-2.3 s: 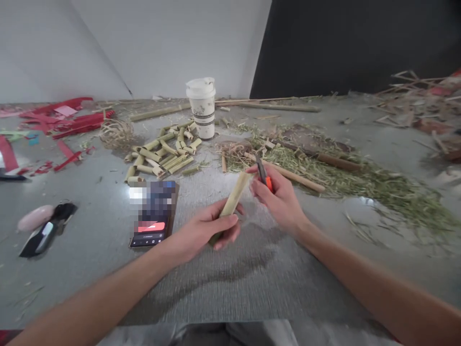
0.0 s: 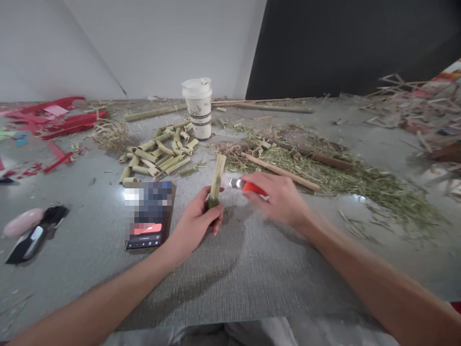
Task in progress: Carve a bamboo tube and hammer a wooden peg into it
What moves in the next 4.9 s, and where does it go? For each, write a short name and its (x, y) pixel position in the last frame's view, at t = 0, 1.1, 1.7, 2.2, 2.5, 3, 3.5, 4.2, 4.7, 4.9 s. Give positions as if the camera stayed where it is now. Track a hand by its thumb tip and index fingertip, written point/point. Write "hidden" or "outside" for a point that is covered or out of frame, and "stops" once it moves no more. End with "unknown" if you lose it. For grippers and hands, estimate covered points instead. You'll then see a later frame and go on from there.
green and pale bamboo tube: (216, 185) (228, 191) (224, 196) (222, 195) (210, 193) (209, 195) (211, 205) stops
orange utility knife: (252, 188) (275, 168) (267, 180) (267, 181) (255, 192) (254, 194) (251, 197) (240, 205) (244, 200) (243, 201)
left hand: (227, 205)/(223, 198) (227, 211)/(229, 206) (222, 205)/(213, 200) (221, 202)/(211, 192) (213, 195)/(210, 193) (206, 186)/(210, 186) (227, 205)/(224, 191) (232, 211)/(222, 196) (228, 204)/(219, 204) (231, 207)/(218, 208)
right hand: (245, 189)/(239, 185) (266, 166)/(263, 164) (252, 178)/(253, 180) (252, 178)/(255, 182) (242, 194)/(247, 195) (243, 197)/(243, 196) (239, 200)/(241, 197) (235, 209)/(234, 205) (239, 202)/(236, 197) (238, 205)/(235, 200)

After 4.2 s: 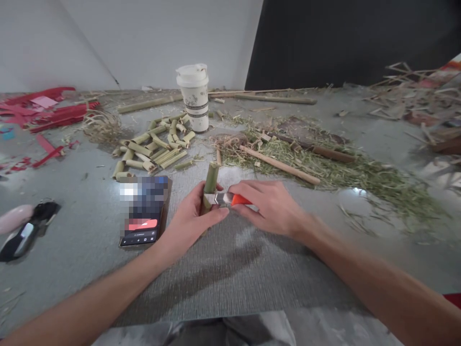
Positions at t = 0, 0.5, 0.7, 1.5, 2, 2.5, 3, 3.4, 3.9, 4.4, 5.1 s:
orange utility knife: (238, 200) (243, 194) (241, 195) (236, 202) (236, 199) (262, 170) (243, 196) (253, 178) (237, 202) (253, 180) (256, 178)
left hand: (230, 207)/(220, 191) (225, 199)/(217, 199) (228, 203)/(216, 203) (228, 203)/(210, 213) (226, 197)/(204, 214) (232, 206)/(217, 210) (230, 207)/(220, 207) (229, 204)/(209, 210) (233, 210)/(216, 214) (229, 207)/(213, 211) (233, 212)/(222, 208)
right hand: (233, 204)/(232, 200) (237, 196)/(234, 192) (236, 200)/(233, 195) (232, 204)/(229, 199) (231, 202)/(230, 197) (252, 173)/(249, 168) (236, 198)/(232, 192) (246, 179)/(241, 173) (232, 203)/(229, 199) (245, 181)/(242, 175) (247, 180)/(243, 175)

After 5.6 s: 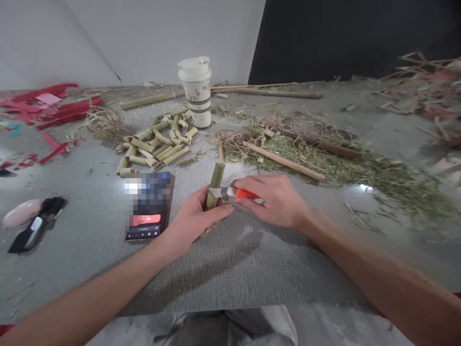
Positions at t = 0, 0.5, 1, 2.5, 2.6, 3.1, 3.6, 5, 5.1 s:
orange utility knife: (243, 194) (255, 179) (258, 174) (271, 171) stops
wooden-handled hammer: (279, 159) (279, 159) (279, 159) (276, 156) (275, 157) (278, 151) (280, 133) (243, 177) (243, 177)
pointed wooden peg: (221, 153) (221, 153) (221, 153) (221, 153) (221, 153) (223, 145) (226, 129) (216, 165) (215, 165)
left hand: (236, 205)/(221, 204) (232, 203)/(222, 201) (233, 205)/(224, 202) (217, 193)/(219, 186) (218, 191)/(221, 185) (217, 155)/(223, 159) (218, 118)/(225, 120) (221, 167)/(223, 158) (220, 167)/(223, 158)
right hand: (237, 196)/(233, 191) (245, 182)/(240, 176) (247, 175)/(244, 172) (278, 153)/(269, 157) (279, 154)/(273, 158) (281, 152)/(275, 154) (286, 141)/(280, 146) (241, 192)/(247, 195) (240, 192)/(248, 194)

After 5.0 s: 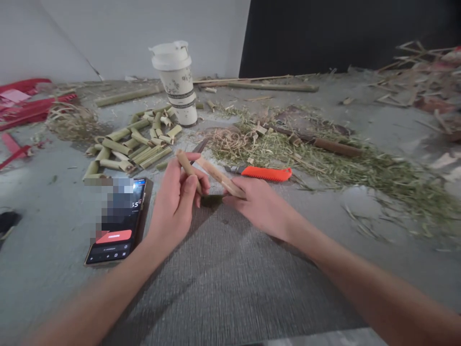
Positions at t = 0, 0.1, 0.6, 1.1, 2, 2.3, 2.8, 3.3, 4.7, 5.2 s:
green and pale bamboo tube: (198, 199) (198, 199) (198, 199) (193, 201) (199, 204) (198, 203) (200, 203) (198, 196) (197, 211) (199, 208)
wooden-handled hammer: (227, 184) (227, 184) (227, 183) (224, 183) (226, 187) (226, 187) (224, 190) (224, 184) (224, 193) (225, 193)
pointed wooden peg: (190, 171) (189, 172) (158, 157) (118, 153) (190, 176) (187, 174) (194, 179) (140, 169) (185, 182) (196, 186)
left hand: (199, 173)/(202, 161) (197, 173)/(202, 161) (166, 154)/(167, 144) (114, 143)/(118, 133) (194, 176)/(203, 172) (194, 173)/(197, 169) (202, 186)/(206, 176) (159, 174)/(157, 162) (195, 189)/(194, 176) (201, 189)/(207, 185)
right hand: (228, 199)/(235, 203) (227, 199)/(236, 202) (228, 199)/(233, 202) (228, 200)/(232, 203) (233, 205)/(233, 204) (227, 206)/(229, 203) (227, 210)/(228, 209) (222, 204)/(242, 204) (220, 214)/(235, 210) (219, 215)/(234, 211)

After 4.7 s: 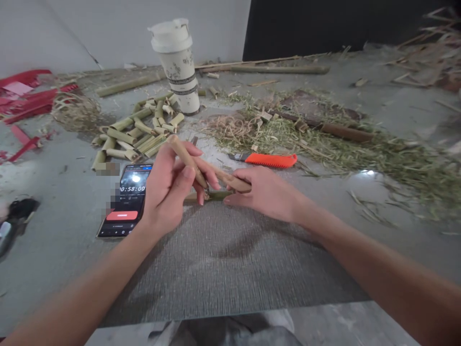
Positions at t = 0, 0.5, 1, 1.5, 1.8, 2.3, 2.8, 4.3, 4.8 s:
wooden-handled hammer: (228, 179) (229, 179) (229, 179) (228, 179) (228, 179) (228, 179) (229, 180) (280, 134) (269, 154)
pointed wooden peg: (190, 163) (201, 168) (202, 169) (202, 172) (202, 171) (202, 171) (201, 170) (208, 171) (208, 172)
left hand: (200, 170)/(199, 159) (206, 172)/(212, 169) (207, 171)/(212, 170) (207, 176)/(213, 184) (207, 175)/(215, 186) (208, 176)/(213, 184) (207, 174)/(212, 181) (212, 175)/(212, 190) (212, 175)/(213, 190)
right hand: (225, 199)/(239, 196) (223, 200)/(238, 196) (225, 199)/(240, 196) (224, 197)/(241, 196) (225, 195)/(241, 196) (222, 191)/(242, 195) (221, 181)/(241, 196) (341, 150)/(426, 201) (334, 157)/(415, 214)

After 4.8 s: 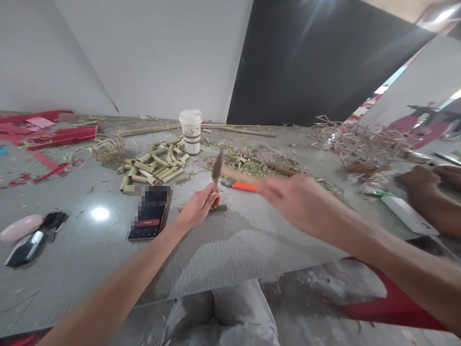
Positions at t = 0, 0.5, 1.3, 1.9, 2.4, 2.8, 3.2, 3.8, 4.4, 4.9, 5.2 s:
wooden-handled hammer: (247, 179) (281, 134) (257, 165) (254, 184) (255, 176) (283, 143) (264, 156) (258, 171) (266, 163) (253, 182) (263, 163)
right hand: (265, 180)/(285, 195) (279, 163)/(301, 185) (263, 175)/(283, 191) (264, 194)/(284, 207) (265, 187)/(284, 202) (285, 166)/(300, 188) (272, 173)/(293, 190) (262, 181)/(285, 200) (267, 178)/(285, 197) (261, 190)/(280, 206) (268, 173)/(282, 189)

